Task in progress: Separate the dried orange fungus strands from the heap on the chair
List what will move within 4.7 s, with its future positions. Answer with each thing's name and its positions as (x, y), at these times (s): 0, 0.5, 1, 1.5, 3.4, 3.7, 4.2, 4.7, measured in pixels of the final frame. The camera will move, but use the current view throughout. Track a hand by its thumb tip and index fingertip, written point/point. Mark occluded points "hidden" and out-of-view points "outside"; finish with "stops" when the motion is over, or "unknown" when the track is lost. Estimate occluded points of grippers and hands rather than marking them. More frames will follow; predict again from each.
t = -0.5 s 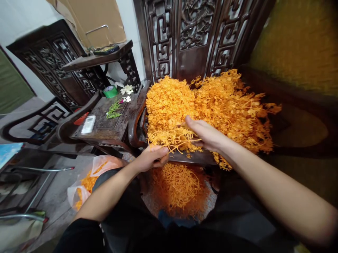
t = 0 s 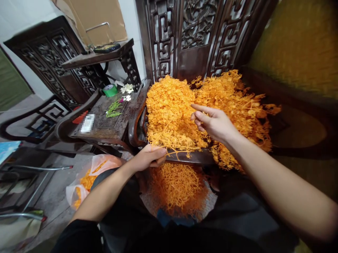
orange branching fungus sprig: (177, 145) (184, 150) (179, 142) (184, 142) (186, 139) (183, 138) (181, 141) (172, 134)
left hand: (166, 149)/(156, 163) (177, 157)/(163, 168) (167, 147)/(156, 162) (172, 146)/(161, 159) (180, 143)/(167, 157) (172, 137)/(166, 152) (177, 132)/(173, 145) (169, 133)/(160, 147)
right hand: (195, 111)/(192, 109) (188, 115)/(195, 123) (193, 119)/(193, 119) (211, 112)/(181, 125) (216, 104)/(220, 111) unknown

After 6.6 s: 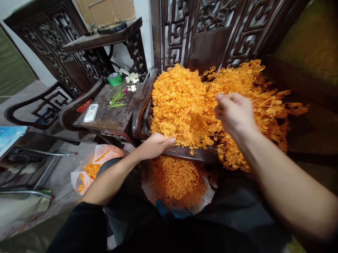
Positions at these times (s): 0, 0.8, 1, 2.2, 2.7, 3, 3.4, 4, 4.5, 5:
orange branching fungus sprig: (177, 132) (181, 137) (190, 136) (197, 156) (194, 160) (191, 156) (194, 142) (200, 152) (189, 144) (176, 148)
left hand: (177, 141)/(162, 152) (176, 140)/(170, 145) (179, 139)/(171, 148) (182, 153)/(178, 155) (176, 149)/(186, 153) (176, 147)/(182, 152) (184, 148)/(175, 157) (195, 153)/(185, 163) (197, 141)/(186, 152) (180, 144)/(170, 153)

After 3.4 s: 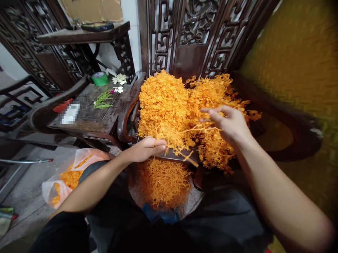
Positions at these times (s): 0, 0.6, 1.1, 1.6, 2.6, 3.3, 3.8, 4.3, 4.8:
orange branching fungus sprig: (177, 142) (182, 151) (173, 145) (161, 149) (175, 151) (164, 142) (166, 139) (162, 139) (168, 147)
left hand: (168, 148)/(160, 157) (178, 152)/(169, 162) (179, 141)/(170, 152) (164, 144)/(156, 153) (174, 154)/(164, 161) (166, 140)/(157, 150) (169, 143)/(160, 152) (163, 142)/(156, 155) (169, 151)/(160, 162)
right hand: (206, 109)/(211, 113) (179, 128)/(178, 137) (187, 114)/(187, 114) (196, 110)/(198, 112) (176, 130)/(177, 131) (190, 113)/(193, 113) (169, 135)/(161, 132) (172, 132)/(169, 133) (160, 138)/(158, 138)

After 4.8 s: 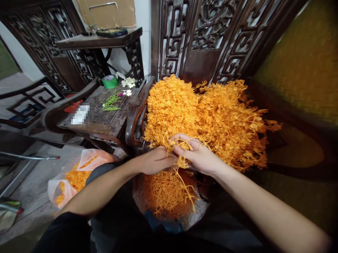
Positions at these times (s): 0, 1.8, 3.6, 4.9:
orange branching fungus sprig: (179, 156) (179, 181) hidden hidden
left hand: (179, 161)/(168, 171) (165, 194)/(162, 189) (201, 171)/(200, 174) (244, 144)/(231, 139)
right hand: (171, 147)/(168, 145) (187, 79)/(188, 70) (247, 120)/(247, 115) (257, 156)/(258, 148)

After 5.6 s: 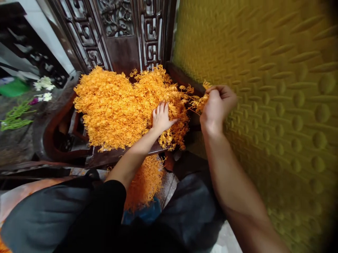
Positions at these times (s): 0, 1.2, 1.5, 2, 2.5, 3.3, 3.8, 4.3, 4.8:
bushy orange fungus sprig: (196, 100) (180, 76) (216, 27) outside (101, 153) (70, 161) (80, 154) (90, 152) (90, 151)
left hand: (178, 118)/(168, 102) (171, 71)/(173, 78) (201, 3)/(193, 35) unknown
right hand: (213, 92)/(201, 88) (155, 120)/(157, 109) (155, 110)/(159, 97) (153, 97)/(156, 96) (95, 131)/(94, 112) (73, 165)/(51, 154) (109, 101)/(113, 101) (94, 127)/(90, 121) (106, 90)/(105, 96)

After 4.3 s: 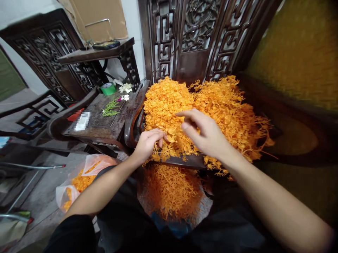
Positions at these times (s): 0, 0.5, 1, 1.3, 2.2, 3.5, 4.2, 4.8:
bushy orange fungus sprig: (167, 145) (165, 145) (160, 150) (166, 139) (183, 148) (179, 159) (181, 161) (173, 158)
left hand: (164, 133)/(161, 148) (159, 136)/(156, 144) (156, 134)/(158, 141) (162, 130)/(166, 140) (182, 131)/(179, 131) (169, 133)/(159, 146) (176, 139)/(169, 150) (179, 140)/(169, 147)
right hand: (181, 126)/(176, 120) (204, 96)/(191, 101) (218, 90)/(219, 101) (180, 124)/(175, 127) (182, 128)/(183, 130) (199, 117)/(202, 123) (193, 120)/(175, 133) (176, 110)/(183, 126)

